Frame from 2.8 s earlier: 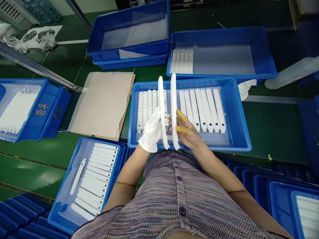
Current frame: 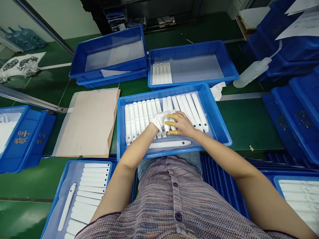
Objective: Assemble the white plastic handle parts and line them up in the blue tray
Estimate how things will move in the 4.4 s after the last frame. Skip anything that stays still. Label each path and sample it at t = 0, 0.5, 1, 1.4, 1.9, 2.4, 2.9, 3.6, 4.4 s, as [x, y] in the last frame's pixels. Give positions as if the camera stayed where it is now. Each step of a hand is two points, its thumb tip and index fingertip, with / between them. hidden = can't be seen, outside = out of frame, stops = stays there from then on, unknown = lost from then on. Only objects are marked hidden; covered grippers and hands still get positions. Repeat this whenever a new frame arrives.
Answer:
white plastic handle shell: hidden [150, 112] [146, 142] [151, 143] [151, 160] [132, 181] [180, 142] [235, 111] [156, 101]
white plastic handle shell: [171, 113] [162, 113] [157, 139] [168, 135] [167, 146] [163, 155] [199, 137] [232, 111] [179, 113]
right hand: [167, 134]/[165, 123] [163, 143]/[159, 135] [168, 162]/[160, 154] [172, 163]/[164, 155] [172, 154]/[167, 143] [170, 144]/[166, 135] [182, 138]/[177, 124] [192, 131]/[188, 118] [182, 129]/[174, 119]

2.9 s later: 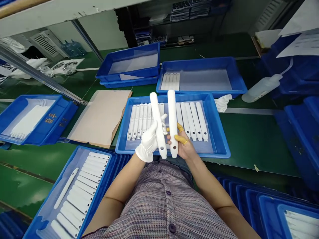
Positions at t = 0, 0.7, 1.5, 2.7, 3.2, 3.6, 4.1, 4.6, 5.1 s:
white plastic handle shell: [158, 125] [175, 117] [153, 111] [152, 110] [165, 120] stops
white plastic handle shell: [173, 123] [189, 115] [172, 119] [173, 122] [173, 118] [171, 120] [169, 117] stops
white plastic handle shell: [179, 116] [179, 116] [179, 116] [179, 116] [179, 116] [179, 116] [179, 116] [177, 118] [157, 113]
white plastic handle shell: [185, 120] [185, 120] [185, 120] [185, 120] [185, 120] [185, 120] [185, 120] [184, 117] [169, 113]
left hand: [158, 120]/[166, 116] [177, 114]/[178, 121] [158, 104]/[160, 104] [159, 106]/[160, 108] [169, 107]/[169, 107] unknown
right hand: [173, 136]/[173, 125] [184, 132]/[184, 120] [178, 131]/[173, 121] [181, 135]/[175, 126] [176, 124]/[174, 117] [175, 124]/[174, 119] [184, 140]/[179, 129] [183, 124]/[182, 117] [161, 138]/[160, 134]

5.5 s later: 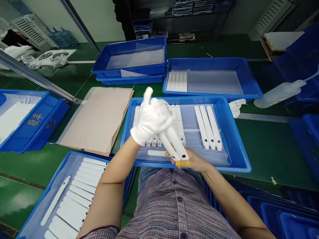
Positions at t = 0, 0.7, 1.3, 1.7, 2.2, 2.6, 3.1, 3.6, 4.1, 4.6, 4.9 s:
white plastic handle shell: [167, 143] [164, 127] [160, 119] [151, 133] [145, 145] [147, 147] [162, 118] [173, 113] [170, 118] [170, 117] [170, 115]
white plastic handle shell: [177, 142] [181, 126] [186, 119] [173, 132] [169, 139] [169, 142] [190, 123] [182, 115] [180, 119] [182, 115] [183, 113]
left hand: [175, 119]/[172, 120] [188, 134]/[190, 119] [173, 118]/[175, 112] [165, 123]/[169, 107] [142, 105]/[156, 98] [138, 99]/[162, 101] [160, 114]/[172, 127] [172, 113]/[175, 109] [168, 113]/[174, 118] [166, 114]/[175, 117] [164, 114]/[174, 119]
right hand: [175, 166]/[167, 156] [176, 160]/[171, 155] [182, 138]/[179, 133] [164, 157]/[171, 152] [161, 164]/[166, 160] [161, 166]/[165, 162] [188, 135]/[181, 131] [182, 121]/[177, 115] [178, 122]/[178, 118] [181, 121]/[181, 115] [182, 121]/[181, 117]

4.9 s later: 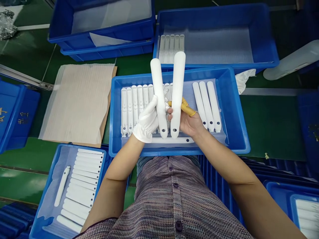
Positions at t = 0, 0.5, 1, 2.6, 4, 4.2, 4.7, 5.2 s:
white plastic handle shell: [159, 98] [160, 104] [153, 103] hidden [186, 92] stops
white plastic handle shell: [177, 95] [173, 105] [173, 98] [188, 111] [177, 95] stops
white plastic handle shell: [200, 106] [200, 106] [200, 106] [200, 106] [176, 111] [166, 103] [158, 101] [159, 101]
white plastic handle shell: [207, 106] [207, 106] [207, 106] [207, 106] [212, 112] [206, 106] [176, 102] [177, 98]
left hand: [155, 96]/[168, 101] [158, 95]/[164, 103] [162, 105]/[173, 92] unknown
right hand: [177, 104]/[177, 98] [173, 111]/[173, 96] [173, 115]/[170, 102] [179, 110]/[177, 100] [201, 102]/[200, 100] [203, 109]/[206, 100] [177, 99]/[174, 95] [176, 106]/[177, 96]

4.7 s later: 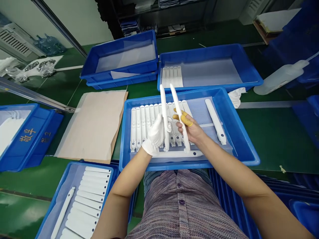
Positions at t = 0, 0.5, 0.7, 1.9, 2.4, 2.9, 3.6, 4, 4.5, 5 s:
white plastic handle shell: [164, 118] [165, 117] [165, 118] [161, 120] [131, 110] [155, 122] [159, 130] [166, 145] [197, 122] [204, 120]
white plastic handle shell: [180, 118] [180, 114] [181, 114] [175, 117] [165, 128] [207, 120] [197, 119] stops
left hand: [162, 112]/[170, 112] [162, 115]/[172, 112] [161, 115]/[170, 113] [165, 121]/[170, 132] [148, 110]/[149, 121] [158, 113]/[164, 110] [164, 117]/[161, 110] [147, 113]/[160, 121] [162, 115]/[162, 109] [178, 155]/[179, 155]
right hand: [180, 115]/[177, 112] [179, 120]/[180, 113] [180, 119]/[180, 112] [177, 129]/[169, 120] [173, 134]/[163, 131] [207, 119]/[200, 113] [169, 150]/[164, 148] [180, 163]/[175, 153] [204, 140]/[199, 137] [208, 125]/[208, 121]

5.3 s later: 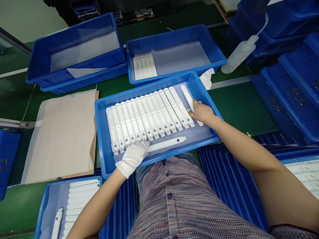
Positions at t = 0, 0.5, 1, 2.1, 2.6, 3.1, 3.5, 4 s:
white plastic handle shell: [191, 103] [154, 125] [139, 91] [135, 98] [143, 106] [141, 106] [139, 106] [131, 106]
white plastic handle shell: [163, 144] [157, 142] [125, 100] [131, 105] [135, 112] [134, 111] [135, 112] [133, 110]
left hand: [147, 152]/[149, 147] [143, 145]/[142, 146] [141, 103]/[149, 98] [134, 107]/[145, 100] [132, 107]/[147, 102] [134, 106]/[144, 101] [137, 108]/[145, 101] [134, 106]/[140, 112]
right hand: [191, 112]/[194, 102] [171, 140]/[169, 133] [148, 113]/[154, 109] [154, 110]/[151, 103] [154, 105]/[148, 107] [153, 105]/[148, 107] [150, 108]/[148, 105] [150, 117]/[147, 104]

